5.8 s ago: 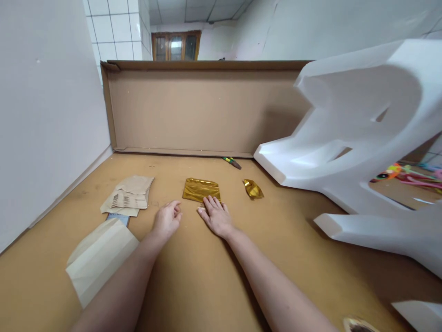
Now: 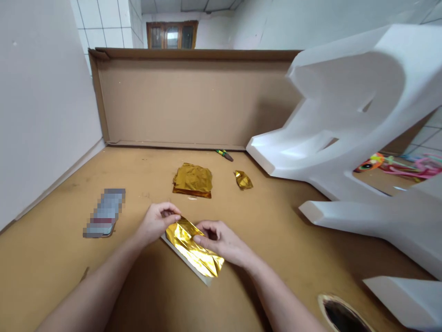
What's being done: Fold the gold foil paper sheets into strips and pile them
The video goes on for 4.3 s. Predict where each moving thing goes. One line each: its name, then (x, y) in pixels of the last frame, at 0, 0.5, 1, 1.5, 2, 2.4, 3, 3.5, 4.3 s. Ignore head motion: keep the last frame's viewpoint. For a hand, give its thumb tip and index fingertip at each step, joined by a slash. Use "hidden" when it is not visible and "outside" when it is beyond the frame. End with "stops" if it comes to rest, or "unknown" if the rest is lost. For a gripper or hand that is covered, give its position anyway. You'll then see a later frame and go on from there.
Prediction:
gold foil sheet with beige paper backing: (193, 248) (203, 224) (188, 234) (191, 216) (191, 222) (191, 220) (189, 219) (185, 219) (189, 216)
left hand: (183, 216)/(180, 216) (196, 225)/(190, 218) (174, 232)/(175, 229) (175, 209)/(168, 208) (193, 237)/(197, 227) unknown
right hand: (192, 237)/(194, 242) (207, 210)/(206, 206) (204, 217)/(207, 218) (208, 209)/(214, 217) (207, 222)/(209, 230) (211, 217)/(210, 208) (184, 235)/(190, 215) (187, 233)/(192, 214) (183, 232)/(180, 225)

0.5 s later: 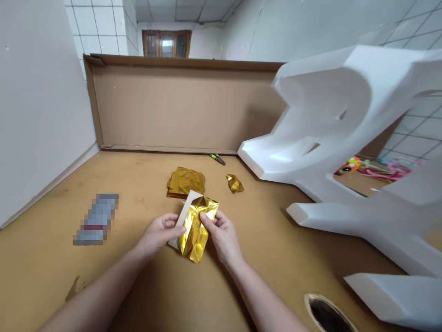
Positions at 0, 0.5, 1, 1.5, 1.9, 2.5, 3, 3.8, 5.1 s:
gold foil sheet with beige paper backing: (195, 227) (181, 237) (183, 219) (184, 225) (184, 224) (182, 223) (178, 222) (182, 219) (185, 220)
left hand: (188, 228)/(182, 221) (167, 236)/(168, 233) (168, 213)/(161, 212) (186, 241)/(190, 230) unknown
right hand: (199, 213)/(198, 209) (196, 220)/(199, 221) (200, 212)/(206, 220) (200, 225)/(202, 233) (203, 220)/(203, 211) (177, 238)/(183, 218) (180, 236)/(186, 217) (176, 235)/(173, 229) (182, 230)/(178, 237)

